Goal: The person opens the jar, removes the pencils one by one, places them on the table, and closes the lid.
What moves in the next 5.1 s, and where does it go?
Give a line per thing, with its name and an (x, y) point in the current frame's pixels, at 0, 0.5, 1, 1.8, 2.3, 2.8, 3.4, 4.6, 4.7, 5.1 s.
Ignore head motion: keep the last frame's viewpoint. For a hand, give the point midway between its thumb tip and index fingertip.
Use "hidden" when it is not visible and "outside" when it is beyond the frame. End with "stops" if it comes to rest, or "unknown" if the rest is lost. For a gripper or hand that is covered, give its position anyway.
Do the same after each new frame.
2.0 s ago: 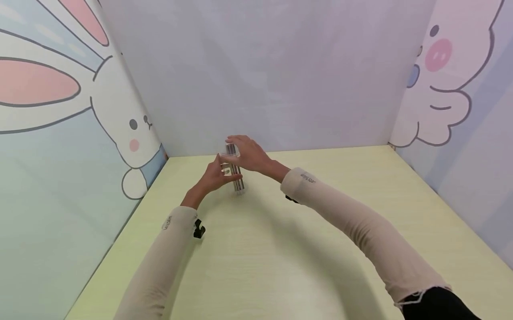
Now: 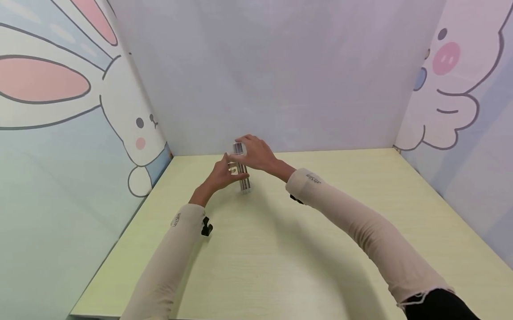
clear plastic jar lid: (237, 148) (238, 148) (239, 148) (239, 148) (238, 148) (238, 148) (238, 148) (250, 145) (252, 145) (261, 145)
right hand: (232, 148) (234, 147) (234, 146) (233, 146) (232, 147) (232, 147) (232, 146) (243, 145) (245, 145) (254, 145)

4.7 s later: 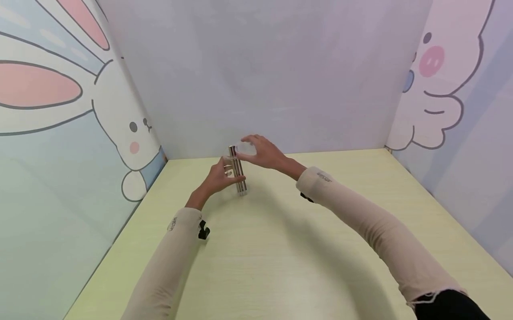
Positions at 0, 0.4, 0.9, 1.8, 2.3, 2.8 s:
clear plastic jar lid: (246, 148) (254, 147) (261, 160) (261, 184) stops
right hand: (239, 148) (248, 147) (255, 162) (257, 188) (257, 193) (256, 186)

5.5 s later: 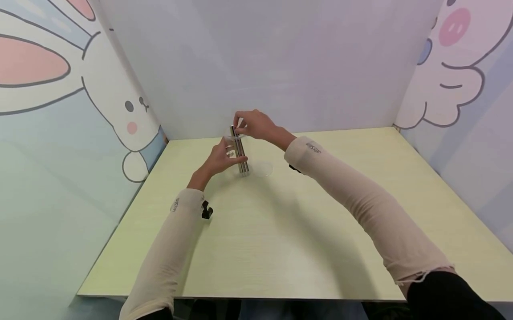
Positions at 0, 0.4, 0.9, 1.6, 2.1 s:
black pencil: hidden (243, 149) (243, 147) (241, 134) (241, 119)
right hand: (235, 129) (234, 129) (233, 126) (233, 103) (233, 86)

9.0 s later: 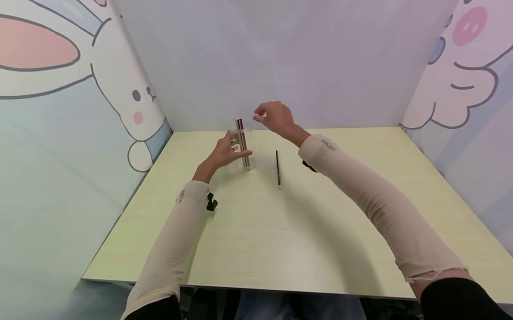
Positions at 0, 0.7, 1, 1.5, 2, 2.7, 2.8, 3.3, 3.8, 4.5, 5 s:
red pencil: hidden hidden hidden (244, 144) (243, 145) (244, 145) (244, 145) (245, 143) (246, 139) (246, 118) (247, 102)
right hand: (254, 114) (239, 116) (238, 119) (240, 121) (237, 123) (238, 123) (238, 123) (238, 123) (239, 113) (240, 87) (243, 67)

